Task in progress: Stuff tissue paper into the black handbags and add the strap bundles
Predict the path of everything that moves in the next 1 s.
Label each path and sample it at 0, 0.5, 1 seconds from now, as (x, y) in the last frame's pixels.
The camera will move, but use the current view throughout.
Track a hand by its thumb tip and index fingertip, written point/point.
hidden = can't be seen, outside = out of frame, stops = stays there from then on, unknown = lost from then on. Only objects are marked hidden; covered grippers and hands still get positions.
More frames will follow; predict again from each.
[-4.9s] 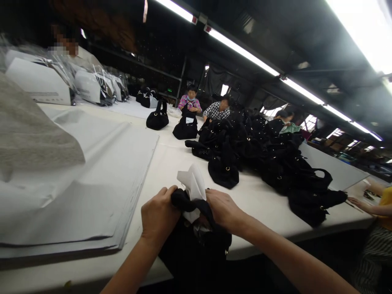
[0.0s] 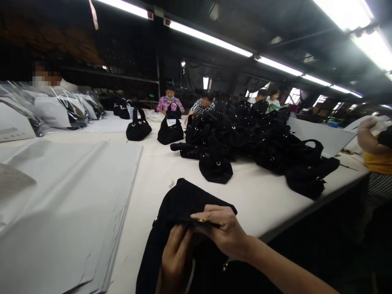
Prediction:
white tissue paper sheet: (200, 240) (213, 244) (197, 229)
black handbag: (187, 229) (184, 255) (180, 255)
left hand: (190, 242)/(197, 227) (127, 248)/(137, 229) (143, 240)/(150, 246)

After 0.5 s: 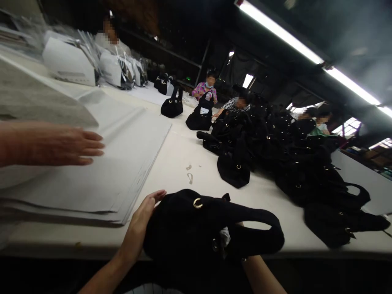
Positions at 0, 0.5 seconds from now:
white tissue paper sheet: (225, 237) (209, 217)
black handbag: (196, 233) (188, 230)
left hand: (153, 204)/(160, 193) (162, 203)/(164, 211)

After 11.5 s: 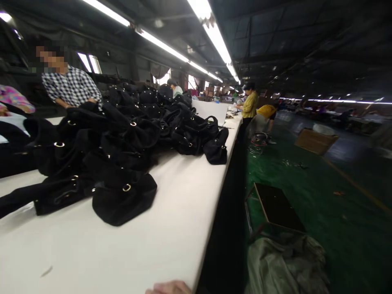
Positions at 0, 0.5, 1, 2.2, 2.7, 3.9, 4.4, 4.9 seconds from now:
bunch of black handbags: (89, 163) (89, 163) (89, 163) (116, 156) (89, 202) hidden hidden outside
black handbag: hidden hidden hidden hidden (72, 125) (72, 125) (55, 110) (10, 62)

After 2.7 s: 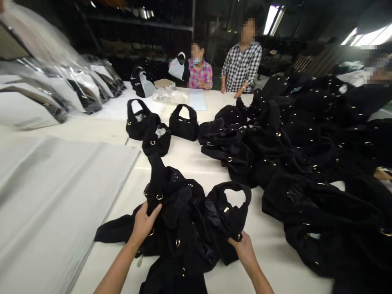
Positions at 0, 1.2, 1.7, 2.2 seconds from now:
bunch of black handbags: (187, 222) hidden hidden (135, 213)
black handbag: (216, 133) (216, 133) (214, 130) (210, 142)
right hand: (228, 237)/(228, 232) (219, 153)/(218, 143) (233, 131)/(236, 136) (231, 131)/(241, 143)

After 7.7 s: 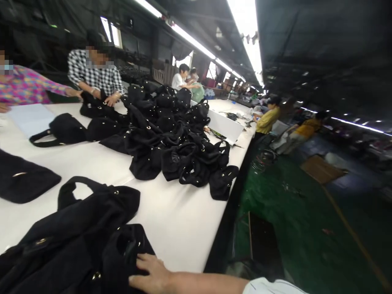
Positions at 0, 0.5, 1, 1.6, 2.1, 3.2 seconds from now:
black handbag: (195, 171) (195, 171) (193, 188) (179, 227) (176, 247) (180, 228)
black handbag: (175, 162) (175, 162) (175, 162) (175, 162) (178, 184) (168, 193)

